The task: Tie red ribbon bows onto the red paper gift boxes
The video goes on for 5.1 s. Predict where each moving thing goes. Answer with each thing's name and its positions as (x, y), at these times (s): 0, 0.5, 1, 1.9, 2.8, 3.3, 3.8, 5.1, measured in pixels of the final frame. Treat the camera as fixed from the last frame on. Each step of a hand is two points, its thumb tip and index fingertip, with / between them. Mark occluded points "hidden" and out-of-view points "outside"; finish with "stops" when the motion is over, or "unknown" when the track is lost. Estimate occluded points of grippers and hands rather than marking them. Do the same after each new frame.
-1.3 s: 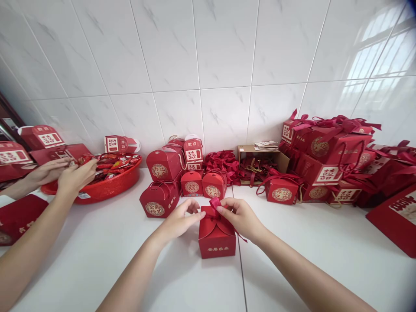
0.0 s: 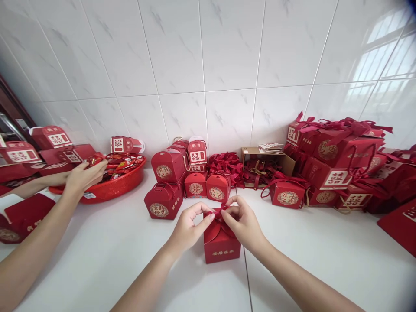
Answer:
red paper gift box: (222, 240) (220, 239) (221, 239) (221, 250) (222, 249) (222, 251) stops
red satin ribbon: (218, 212) (218, 213) (218, 211) (224, 233) (219, 236) (219, 236) (222, 236) (221, 233)
left hand: (214, 215)/(213, 218) (210, 218)/(210, 221) (213, 210)/(208, 206) (216, 229)/(222, 228) (210, 227)/(215, 229) (211, 226)/(209, 234) (216, 230)/(205, 245) (225, 225)/(224, 227)
right hand: (223, 211)/(224, 210) (222, 217)/(219, 219) (221, 211)/(218, 222) (231, 245)/(231, 230) (234, 229)/(213, 235) (230, 235)/(215, 246) (229, 236)/(216, 248) (235, 218)/(229, 220)

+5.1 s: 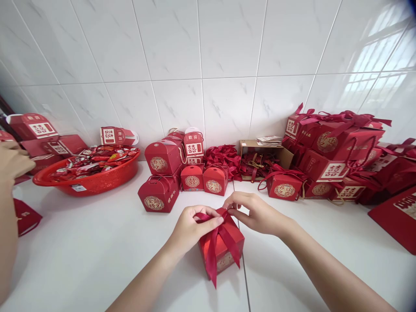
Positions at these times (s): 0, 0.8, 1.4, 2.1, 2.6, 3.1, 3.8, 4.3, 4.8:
red paper gift box: (221, 245) (219, 244) (214, 249) (218, 250) (226, 250) (230, 258) (233, 255) (254, 184) (254, 184)
red satin ribbon: (218, 225) (216, 225) (214, 222) (217, 229) (219, 228) (229, 237) (224, 236) (256, 170) (256, 170)
left hand: (221, 218)/(220, 220) (212, 214)/(213, 220) (217, 222)/(216, 215) (221, 227)/(218, 229) (224, 224)/(218, 220) (224, 235)/(224, 216) (210, 231)/(219, 210) (204, 209)/(205, 205) (161, 186)/(142, 181)
right hand: (232, 211)/(226, 212) (240, 214)/(235, 218) (221, 252)/(226, 259) unknown

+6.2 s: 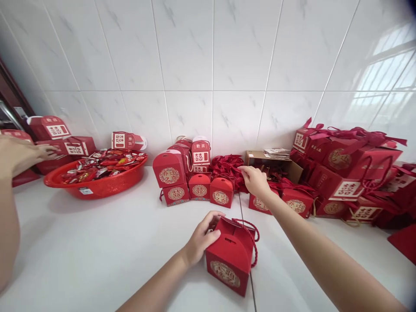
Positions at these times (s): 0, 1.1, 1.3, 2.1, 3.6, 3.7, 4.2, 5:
red paper gift box with rope handle: (230, 256) (231, 251) (231, 252) (229, 242) (233, 260) (233, 260) (238, 258) (230, 259)
red satin ribbon: (239, 172) (347, 192) (284, 182) (284, 234) (280, 252) (280, 252) (270, 254) (234, 247)
left hand: (222, 233)/(226, 220) (221, 239)/(229, 230) (211, 231)/(227, 234) (225, 268)/(239, 266) (234, 246)/(240, 249) (234, 245)/(239, 249) (217, 221)/(220, 229) (210, 237)/(217, 207)
right hand: (243, 173)/(237, 170) (370, 157)/(376, 162) (274, 200)/(282, 205) (243, 212)/(243, 211) (242, 239)/(249, 250) (242, 239)/(248, 248) (231, 231)/(233, 237) (228, 225)/(229, 236)

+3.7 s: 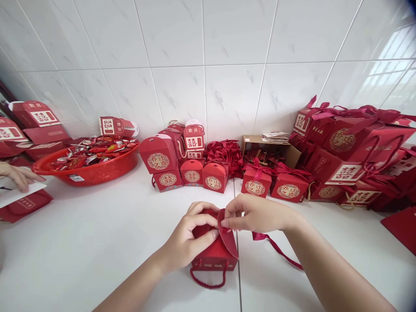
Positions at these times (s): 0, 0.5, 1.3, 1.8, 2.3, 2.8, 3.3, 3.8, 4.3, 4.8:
red satin ribbon: (263, 237) (249, 240) (216, 232) (215, 235) (234, 227) (235, 227) (240, 231) (227, 229) (217, 227) (219, 227)
left hand: (217, 230)/(222, 233) (198, 207)/(201, 214) (191, 222)/(201, 193) (196, 219)/(203, 189) (201, 207)/(195, 215) (200, 207)/(200, 215) (202, 231)/(192, 250) (190, 239)/(185, 252) (167, 230)/(162, 234) (185, 276)/(186, 279)
right hand: (225, 224)/(232, 233) (208, 217)/(212, 223) (211, 210)/(211, 221) (209, 215)/(210, 227) (220, 191)/(217, 196) (242, 222)/(234, 213) (242, 208)/(240, 214) (251, 246)/(252, 235) (256, 226)/(268, 224) (265, 265)/(272, 267)

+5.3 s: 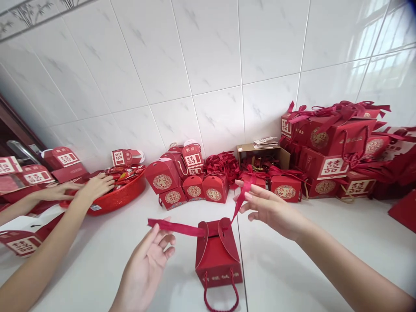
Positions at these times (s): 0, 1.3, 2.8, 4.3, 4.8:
red paper gift box with rope handle: (218, 253) (201, 268) (164, 304) (206, 259) (213, 256)
red satin ribbon: (211, 230) (199, 237) (174, 204) (204, 238) (205, 240)
left hand: (161, 228)/(165, 225) (121, 220)/(121, 221) (177, 194)/(181, 175) (159, 254)/(162, 250) (199, 246)/(191, 249)
right hand: (248, 194)/(238, 183) (257, 175)/(250, 172) (183, 196)/(169, 197) (250, 217)/(251, 219) (216, 240)/(230, 245)

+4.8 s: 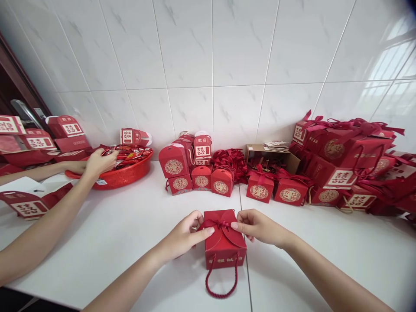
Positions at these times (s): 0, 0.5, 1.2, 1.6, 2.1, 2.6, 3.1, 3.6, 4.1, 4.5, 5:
red satin ribbon: (220, 224) (222, 223) (240, 214) (235, 206) (224, 215) (216, 213) (221, 211) (220, 214) (222, 214) (221, 213) (225, 220)
left hand: (215, 228)/(205, 230) (212, 228)/(188, 228) (232, 228)/(227, 208) (223, 201)/(218, 193) (210, 210)/(206, 208) (214, 212)/(202, 231) (228, 196)/(232, 190) (219, 219)/(217, 218) (216, 217)/(214, 219) (216, 213)/(214, 212) (217, 221)/(222, 223)
right hand: (232, 225)/(241, 232) (239, 218)/(252, 221) (256, 210)/(252, 218) (242, 211)/(238, 210) (229, 212)/(226, 218) (223, 218)/(220, 223) (220, 212)/(229, 232) (224, 211)/(229, 211) (225, 218)/(223, 221) (221, 216)/(219, 227) (234, 202)/(230, 217)

